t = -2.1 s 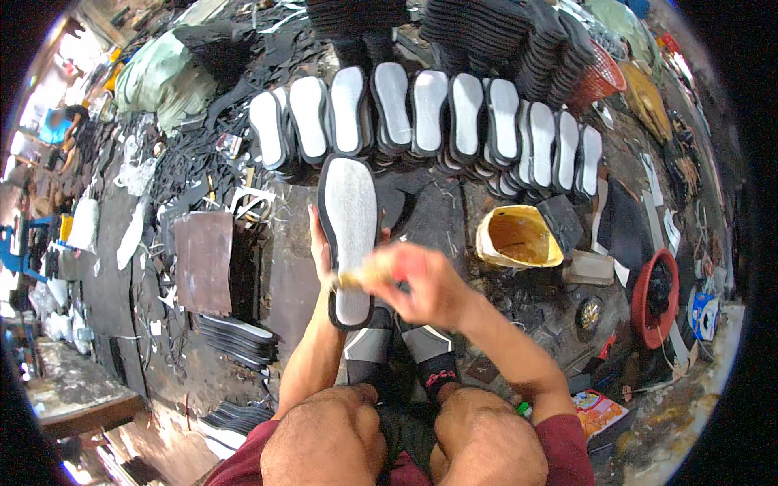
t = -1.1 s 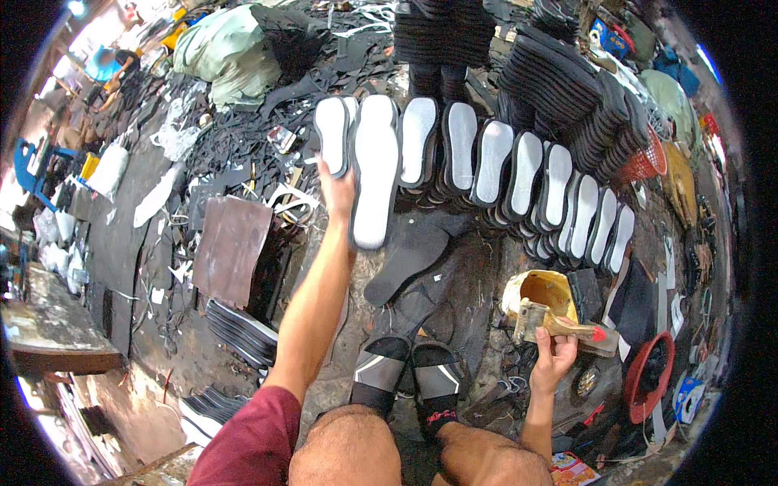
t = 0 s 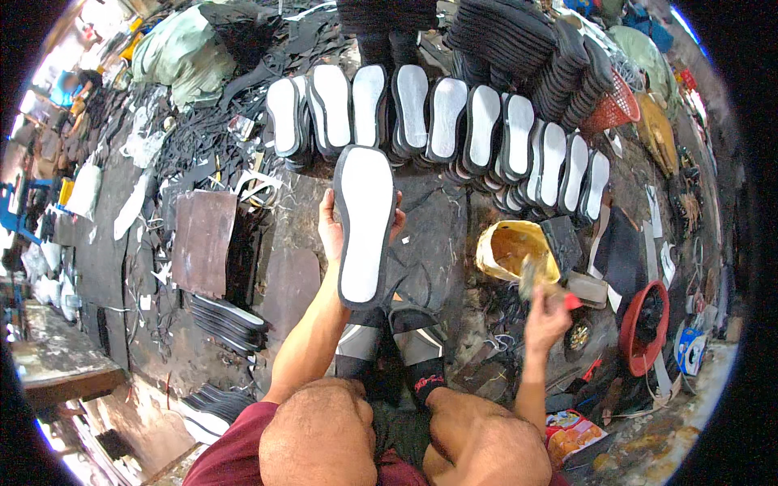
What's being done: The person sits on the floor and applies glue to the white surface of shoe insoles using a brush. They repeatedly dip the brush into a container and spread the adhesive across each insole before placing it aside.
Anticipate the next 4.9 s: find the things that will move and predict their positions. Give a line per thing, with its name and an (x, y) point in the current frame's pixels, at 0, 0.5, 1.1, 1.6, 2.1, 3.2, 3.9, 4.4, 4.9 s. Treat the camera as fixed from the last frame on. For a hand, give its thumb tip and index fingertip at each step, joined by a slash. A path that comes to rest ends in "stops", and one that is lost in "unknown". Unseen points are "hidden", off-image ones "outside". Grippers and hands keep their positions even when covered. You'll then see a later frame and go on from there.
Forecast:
wooden glue brush with red tip: (543, 287) (645, 257) (547, 295) stops
white insole with black rim: (363, 226) (394, 243) (388, 251) (451, 287) (450, 250) (483, 282) (498, 278) (500, 225) (406, 224)
left hand: (324, 190)/(377, 180) (352, 199)/(406, 196) (363, 217)/(410, 222) (419, 254)/(440, 275) (399, 240)/(382, 202) (437, 297)/(427, 249) (423, 304)/(421, 259) (389, 201)/(357, 159) (337, 170)/(410, 166)
right hand: (545, 290)/(550, 287) (645, 267)/(646, 257) (553, 311)/(546, 303) (483, 281)/(509, 248) (452, 270)/(488, 234) (448, 253)/(456, 234) (447, 248)/(447, 229) (438, 244)/(437, 240) (554, 305)/(542, 295)

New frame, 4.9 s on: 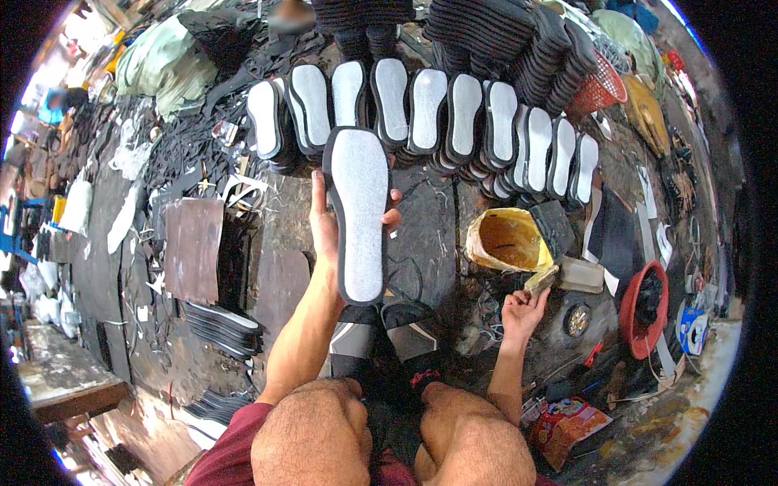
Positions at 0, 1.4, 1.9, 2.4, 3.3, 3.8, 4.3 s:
wooden glue brush with red tip: (539, 283) (499, 240) (499, 227) (491, 240) (493, 227) (482, 211) (534, 209)
white insole with black rim: (359, 215) (413, 265) (417, 272) (418, 278) (425, 284) (418, 286) (369, 242)
left hand: (315, 167)/(387, 159) (420, 276)/(401, 224) (426, 282)/(403, 225) (420, 291)/(403, 225) (424, 304)/(418, 253) (415, 285)/(415, 239) (335, 200)/(388, 192)
right hand: (550, 293)/(536, 283) (463, 242)/(478, 240) (453, 241)/(484, 230) (433, 275)/(473, 260) (442, 238)/(483, 229) (447, 212)/(472, 209) (570, 200)/(544, 191)

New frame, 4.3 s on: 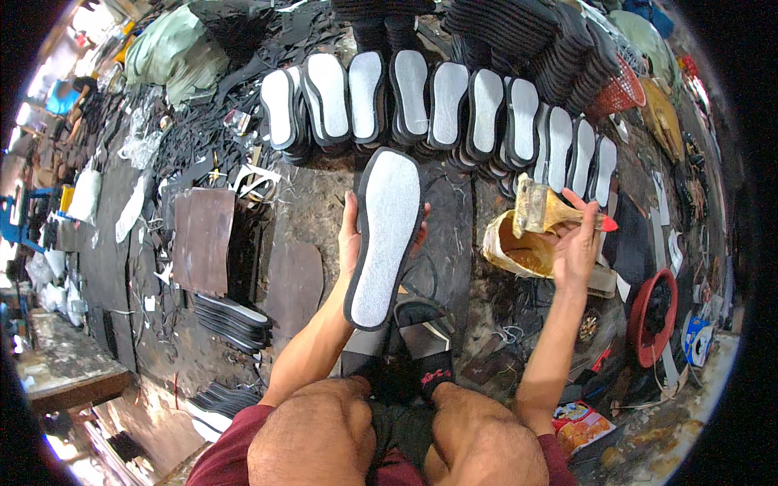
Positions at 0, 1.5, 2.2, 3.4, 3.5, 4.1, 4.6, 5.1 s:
wooden glue brush with red tip: (553, 210) (439, 180) (424, 156) (559, 277) (546, 268) (521, 272) (557, 282) (543, 277)
white insole with black rim: (384, 238) (366, 237) (353, 241) (371, 87) stops
stack of black and white insoles: (231, 322) (231, 322) (231, 322) (231, 322) (231, 322) (219, 323) (225, 346) (309, 255)
left hand: (350, 194)/(405, 187) (324, 190)/(372, 179) (311, 208)/(359, 190) (228, 300)/(199, 339) (226, 297)/(202, 331) (246, 309)/(205, 330) (236, 347)/(212, 341) (320, 270)/(306, 255)
right hand: (590, 203)/(564, 192) (406, 201)/(411, 169) (409, 172)/(414, 157) (552, 283)/(565, 265) (538, 276)/(549, 258) (517, 270)/(523, 258) (552, 284)/(560, 273) (545, 277)/(545, 268)

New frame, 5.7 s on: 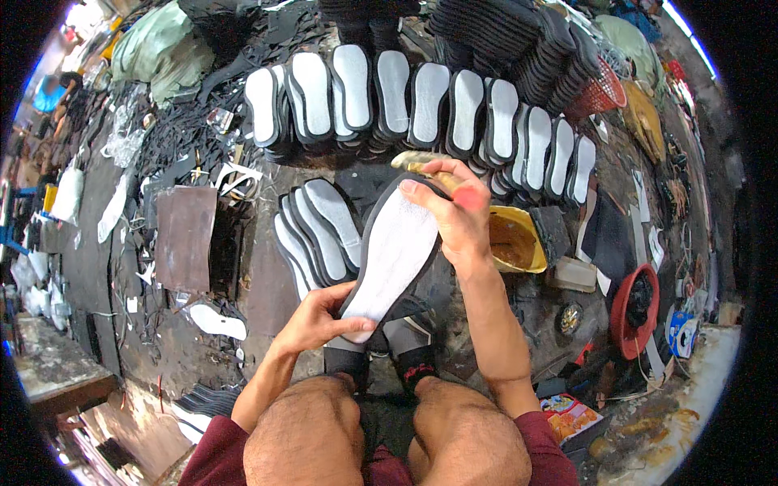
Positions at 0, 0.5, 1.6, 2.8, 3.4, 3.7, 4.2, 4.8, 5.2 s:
wooden glue brush with red tip: (440, 177) (451, 162) (536, 281) (345, 335) (370, 183) (416, 148) (449, 277) (479, 173) (430, 195)
white insole with black rim: (391, 258) (405, 241) (371, 206) (338, 221) (358, 237) (353, 233) (355, 238) (357, 246) (386, 250)
left hand: (372, 325)/(372, 290) (387, 327)/(385, 274) (314, 173)/(370, 159) (303, 182)/(346, 184) (297, 205)/(347, 184) (299, 197)/(347, 185) (313, 208)/(361, 200) (311, 216)/(366, 209) (342, 218)/(380, 210)
right hand: (407, 186)/(423, 166) (421, 190)/(445, 154) (535, 281)/(540, 278) (355, 321)/(352, 309) (362, 203)/(373, 185) (395, 163)/(410, 142) (426, 291)/(437, 276) (459, 175)/(476, 163) (414, 204)/(429, 189)

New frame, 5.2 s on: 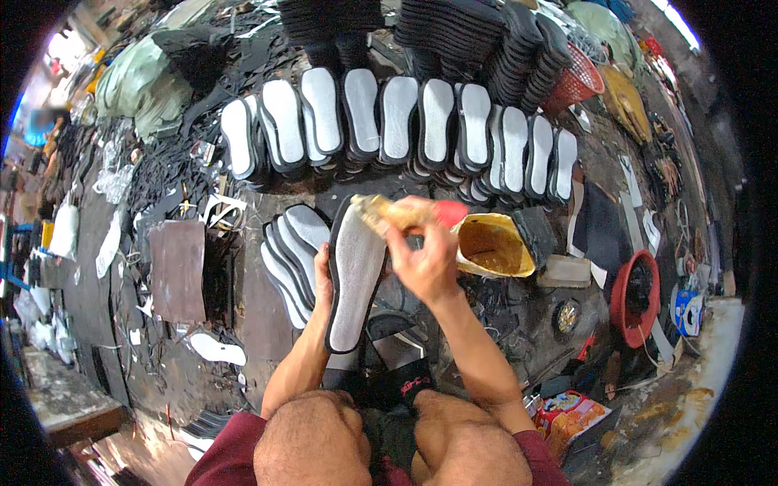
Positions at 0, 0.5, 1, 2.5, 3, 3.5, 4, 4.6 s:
wooden glue brush with red tip: (401, 214) (532, 258) (547, 268) (410, 206) (432, 243) (446, 210) (431, 233) (476, 218)
white insole with black rim: (356, 275) (350, 212) (373, 95) (359, 113) stops
white insole with black rim and crease: (309, 231) (309, 231) (309, 231) (319, 239) (374, 287) (376, 304) (375, 308) (406, 281)
left hand: (320, 242)/(359, 231) (301, 182)/(374, 166) (326, 65)/(385, 78) (300, 252)/(226, 253) (384, 274)/(372, 233) (389, 292)/(385, 255) (385, 301)/(389, 265) (378, 315)/(372, 258)
right hand: (386, 224)/(399, 208) (517, 259)/(532, 249) (534, 270)/(550, 260) (366, 249)/(390, 201) (392, 249)/(407, 232) (395, 259)/(428, 242) (389, 258)/(431, 234) (450, 224)/(482, 228)

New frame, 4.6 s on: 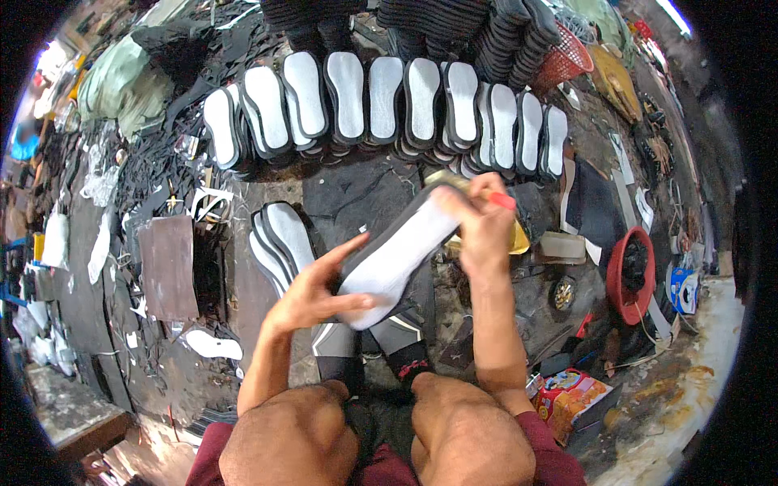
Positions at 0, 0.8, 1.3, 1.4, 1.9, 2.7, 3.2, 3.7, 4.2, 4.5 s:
wooden glue brush with red tip: (468, 190) (443, 205) (499, 215) (494, 214) (566, 263) (337, 309) (369, 305) (350, 131) (402, 142) (372, 268)
white insole with black rim and crease: (399, 255) (332, 240) (328, 232) (329, 233) (332, 224) (320, 230) (309, 228) (334, 246) (328, 248) (299, 231)
left hand: (372, 293)/(364, 236) (324, 212)/(344, 193) (288, 189)/(347, 183) (285, 191)/(342, 183) (285, 183)/(342, 168) (280, 183)/(322, 177) (272, 190)/(321, 173) (297, 211)/(328, 198) (287, 213)/(335, 201) (263, 199)/(307, 179)
right hand: (441, 197)/(474, 199) (429, 213)/(438, 186) (496, 220)/(505, 208) (486, 221)/(493, 210) (563, 267)/(567, 261) (342, 311)/(322, 301) (349, 314)/(345, 297) (350, 145)/(361, 134) (385, 157)/(395, 140) (356, 280)/(367, 265)

